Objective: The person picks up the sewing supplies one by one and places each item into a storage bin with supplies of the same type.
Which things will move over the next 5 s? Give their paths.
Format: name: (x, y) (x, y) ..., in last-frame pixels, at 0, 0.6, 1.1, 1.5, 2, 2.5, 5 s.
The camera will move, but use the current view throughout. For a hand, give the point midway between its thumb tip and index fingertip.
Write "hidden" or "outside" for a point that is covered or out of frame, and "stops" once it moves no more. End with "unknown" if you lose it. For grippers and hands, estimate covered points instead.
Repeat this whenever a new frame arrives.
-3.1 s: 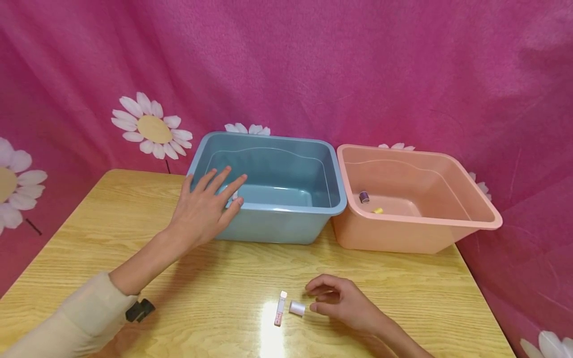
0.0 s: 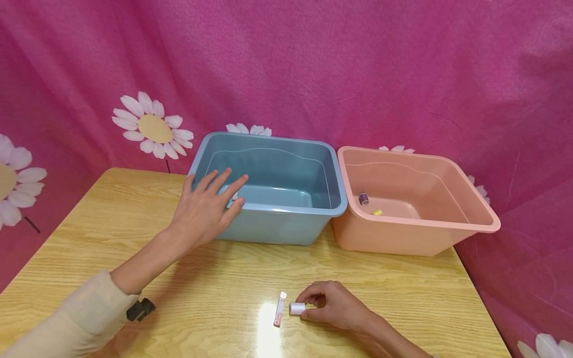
white thread spool: (297, 309) (299, 309) (306, 295) (310, 290) (321, 278) (331, 268) (398, 193)
right hand: (302, 305) (303, 305) (310, 291) (316, 286) (326, 275) (334, 265) (398, 194)

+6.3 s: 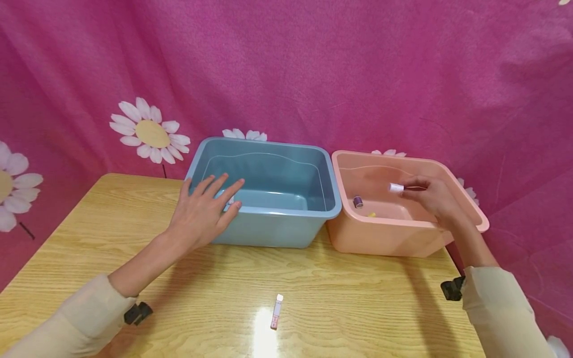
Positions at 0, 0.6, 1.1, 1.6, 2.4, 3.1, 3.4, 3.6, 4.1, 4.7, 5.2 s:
white thread spool: (396, 188) (391, 188) (389, 189) (389, 189) (389, 189) (389, 190) (388, 192) (389, 194) (381, 209) hidden hidden
right hand: (398, 189) (392, 187) (391, 189) (391, 189) (391, 189) (391, 188) (390, 189) (390, 188) (389, 188) (397, 178) (402, 175)

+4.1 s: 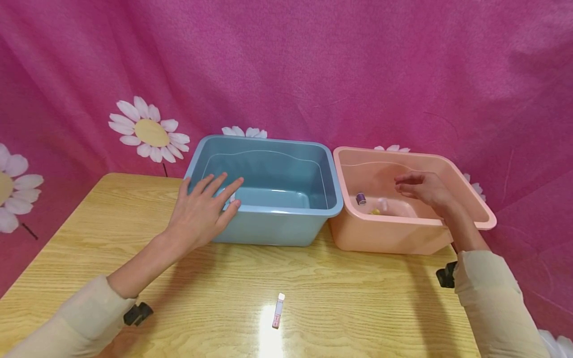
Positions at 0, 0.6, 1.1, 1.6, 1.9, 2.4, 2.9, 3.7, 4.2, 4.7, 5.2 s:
right hand: (393, 185) (401, 174) (406, 171) (399, 171) (409, 182) (426, 200) (430, 207) stops

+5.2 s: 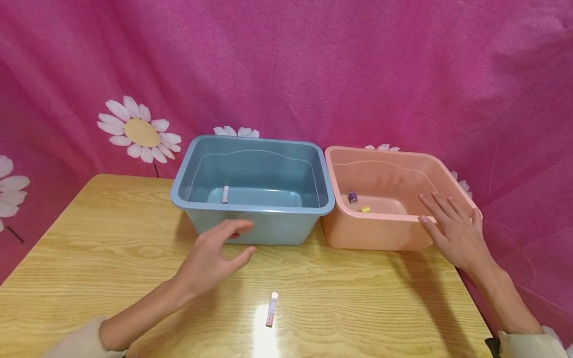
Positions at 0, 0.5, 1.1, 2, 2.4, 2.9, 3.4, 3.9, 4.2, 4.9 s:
pink and white needle case: (272, 309) (272, 309) (272, 309) (272, 308) (272, 308) (267, 306) (265, 304) (263, 296) (260, 283) (253, 254)
left hand: (259, 236) (271, 264) (279, 283) (279, 298) (281, 298) (279, 299) (278, 298) (279, 288) (275, 277) (269, 249)

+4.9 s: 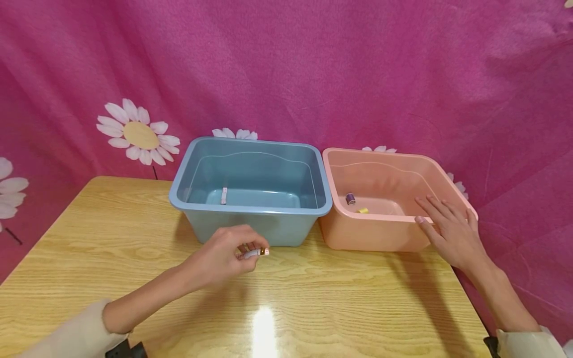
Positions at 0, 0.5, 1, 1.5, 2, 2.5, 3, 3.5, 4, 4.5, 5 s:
pink and white needle case: (252, 255) (247, 230) (247, 209) (252, 193) (257, 183) (262, 183) (265, 182) (264, 182) (264, 188) stops
left hand: (267, 250) (265, 229) (264, 208) (267, 193) (269, 183) (273, 184) (274, 184) (274, 185) (273, 190) stops

